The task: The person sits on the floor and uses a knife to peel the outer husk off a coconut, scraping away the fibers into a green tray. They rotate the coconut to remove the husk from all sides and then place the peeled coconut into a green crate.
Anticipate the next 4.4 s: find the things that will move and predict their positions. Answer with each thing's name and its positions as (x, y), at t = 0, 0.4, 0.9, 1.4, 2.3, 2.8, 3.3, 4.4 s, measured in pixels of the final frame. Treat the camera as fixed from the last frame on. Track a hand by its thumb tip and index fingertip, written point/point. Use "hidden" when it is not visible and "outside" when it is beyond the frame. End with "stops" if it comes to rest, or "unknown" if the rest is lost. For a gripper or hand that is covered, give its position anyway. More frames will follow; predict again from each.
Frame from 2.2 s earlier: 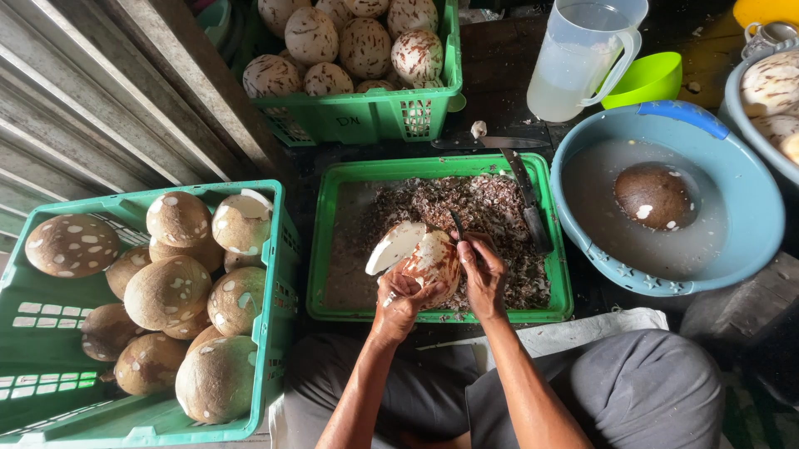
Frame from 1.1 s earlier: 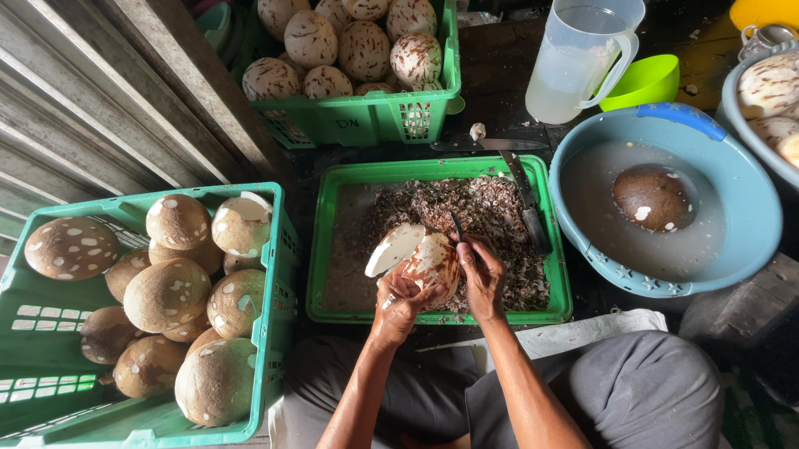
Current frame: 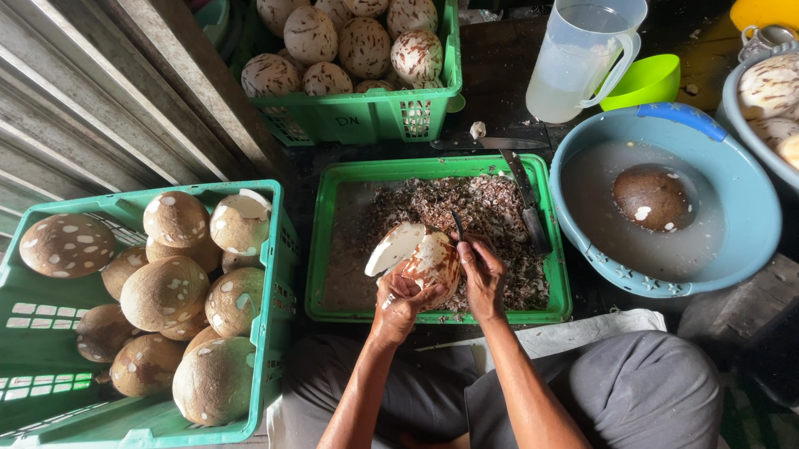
small dark peeling knife: (458, 229) (458, 230) (458, 229) (453, 243) (426, 217) (437, 227) (424, 232) (423, 247)
left hand: (449, 285)/(429, 281) (449, 285)/(428, 281) (450, 282)/(426, 291) (444, 269)/(423, 286) (458, 264)/(445, 287) (440, 274)/(424, 292) (445, 276)/(426, 294) (454, 279)/(436, 249)
right hand: (460, 245)/(451, 236) (460, 246)/(452, 237) (459, 245)/(451, 237) (462, 250)/(454, 245) (435, 228)/(436, 225) (447, 244)/(443, 241) (437, 242)/(433, 237) (442, 255)/(435, 251)

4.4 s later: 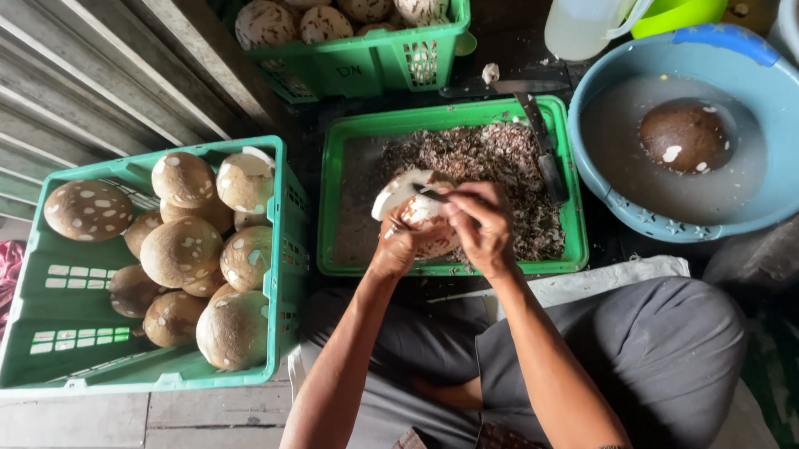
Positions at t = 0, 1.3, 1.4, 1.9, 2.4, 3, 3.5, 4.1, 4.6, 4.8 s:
cracked, partly peeled coconut: (418, 208) (429, 209) (428, 208) (415, 208) (411, 207) (425, 207) (420, 205) (414, 201) (439, 191) (428, 202)
small dark peeling knife: (431, 193) (465, 178) (463, 189) (434, 176) (424, 182) (456, 178) (447, 173) (420, 183) (479, 178) (479, 163)
left hand: (464, 226)/(446, 197) (463, 234)/(448, 215) (464, 236)/(442, 207) (458, 228)/(447, 212) (455, 223)/(451, 218) (460, 235)/(442, 204) (441, 224)/(442, 205) (454, 239)/(444, 226) (461, 228)/(453, 203) (471, 231)/(455, 204)
right hand: (451, 201)/(444, 198) (468, 192)/(462, 188) (467, 196)/(462, 191) (440, 185)/(439, 187) (439, 190)/(438, 188) (465, 198)/(463, 190) (451, 189)/(450, 184) (436, 194)/(437, 191) (477, 183)/(482, 180) (485, 181)/(478, 175)

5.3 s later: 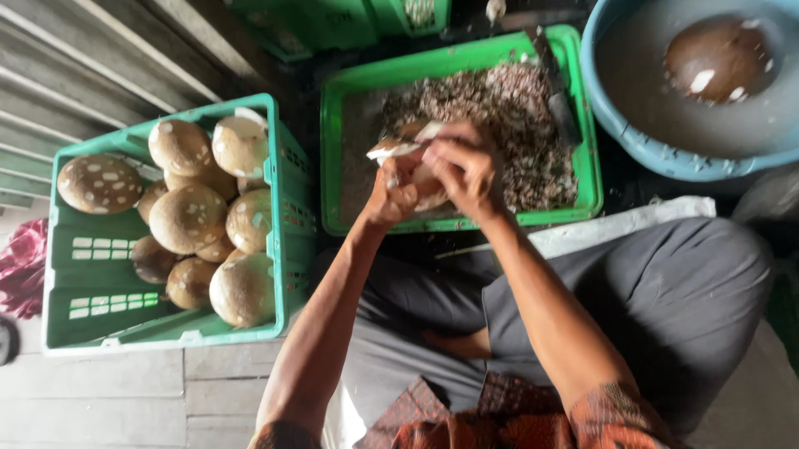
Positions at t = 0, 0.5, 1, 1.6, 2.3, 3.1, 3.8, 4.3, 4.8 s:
cracked, partly peeled coconut: (412, 162) (421, 163) (409, 159) (423, 159) (410, 153) (410, 135) (411, 148) (413, 150) (413, 155)
small dark peeling knife: (461, 115) (444, 120) (423, 131) (461, 120) (409, 125) (393, 142) (406, 132) (432, 123) (429, 115)
left hand: (434, 171)/(439, 164) (457, 185)/(456, 171) (452, 180)/(454, 173) (475, 185)/(442, 164) (449, 178)/(439, 170) (441, 176)/(436, 177) (459, 184)/(452, 183) (467, 170)/(458, 168) (463, 182)/(456, 181)
right hand: (424, 155)/(428, 157) (450, 131)/(458, 119) (437, 142)/(434, 135) (474, 140)/(467, 133) (430, 137)/(429, 131) (415, 152)/(416, 146) (426, 145)/(426, 141) (448, 133)/(448, 131) (444, 134)/(446, 134)

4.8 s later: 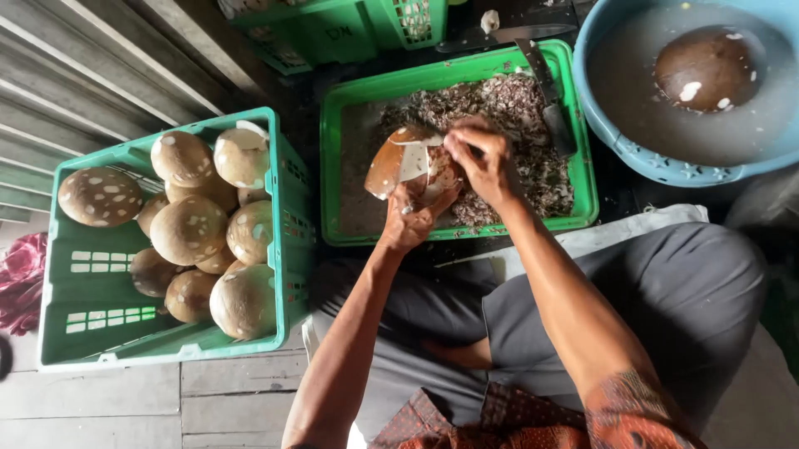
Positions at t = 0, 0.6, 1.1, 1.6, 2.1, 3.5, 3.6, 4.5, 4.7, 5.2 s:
small dark peeling knife: (427, 126) (434, 128) (504, 122) (493, 137) (484, 137) hidden hidden hidden hidden hidden
left hand: (462, 191)/(455, 189) (460, 188)/(454, 192) (456, 202)/(453, 192) (445, 196)/(439, 199) (394, 166)/(395, 176) (422, 184)/(413, 201) (411, 174)/(408, 191) (369, 146)/(372, 178) (439, 192)/(375, 123) (436, 175)/(391, 111)
right hand: (443, 144)/(445, 145) (447, 143)/(448, 136) (508, 138)/(502, 133) (492, 153)/(488, 151) (483, 156)/(478, 154) (479, 153)/(475, 135) (481, 147)/(477, 124) (448, 170)/(449, 116) (445, 169)/(447, 120) (450, 187)/(451, 121)

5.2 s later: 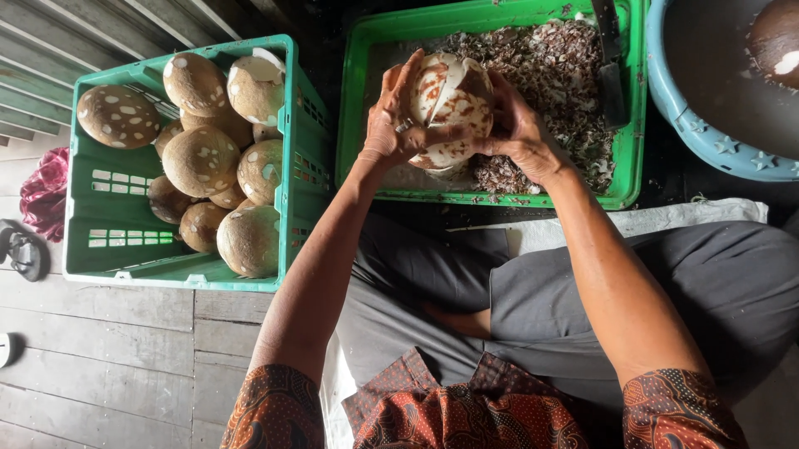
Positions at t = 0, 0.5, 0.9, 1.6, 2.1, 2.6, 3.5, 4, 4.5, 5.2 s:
cracked, partly peeled coconut: (447, 110) (441, 114) (432, 119) (447, 112) (449, 119) (448, 97) (449, 160) (465, 123) (471, 104) (473, 111)
broken coconut piece: hidden hidden hidden hidden hidden hidden (457, 122) (453, 66) (422, 46) (441, 64)
left hand: (461, 132)/(420, 50) (434, 92)/(401, 66) (382, 104)/(404, 79) (387, 97)/(405, 85) (391, 102)/(416, 88) (390, 100)/(419, 77) (462, 110)/(447, 94) (457, 81)/(420, 45) (402, 32)/(384, 41) (424, 51)/(428, 63)
right hand: (474, 147)/(487, 69) (464, 146)/(487, 57) (516, 98)/(491, 58) (527, 76)/(525, 50) (528, 87)/(516, 48) (500, 112)/(517, 35) (467, 179)/(452, 85) (494, 149)/(504, 33) (522, 103)/(530, 88) (506, 114)/(515, 90)

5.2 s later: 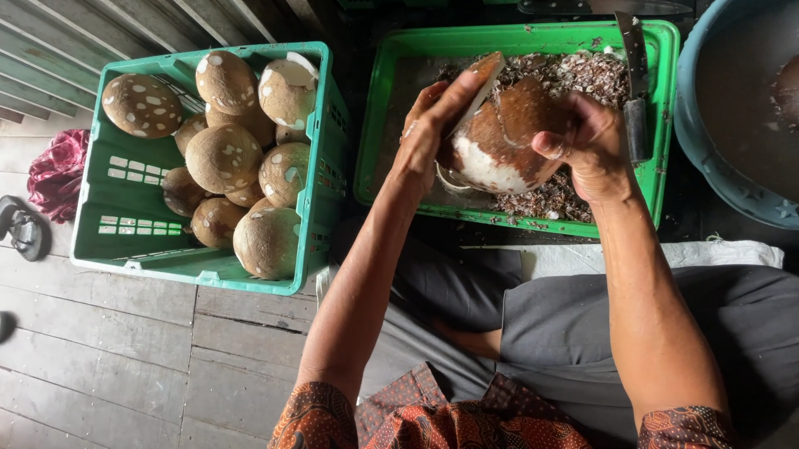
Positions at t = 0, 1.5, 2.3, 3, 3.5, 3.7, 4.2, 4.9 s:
cracked, partly peeled coconut: (506, 137) (502, 160) (505, 151) (529, 133) (535, 134) (563, 127) (524, 145) (451, 155)
broken coconut piece: (474, 87) (427, 131) (418, 165) (418, 165) (418, 165) (418, 165) hidden hidden
whole brown coconut: (223, 157) (223, 157) (223, 157) (223, 157) (210, 158) (224, 135) (448, 158) hidden
left hand: (471, 78)/(464, 86) (443, 203)/(452, 138) (409, 175)/(403, 73) (211, 179)/(166, 165) (225, 162)/(182, 146) (257, 170)/(176, 112) (474, 210)/(442, 124) (447, 182)/(392, 126)
right hand: (540, 144)/(548, 121) (504, 179)/(511, 118) (549, 145)/(540, 102) (578, 102)/(570, 82) (581, 116)/(565, 74) (619, 107)/(590, 57) (621, 115)/(586, 99) (507, 146)/(506, 133)

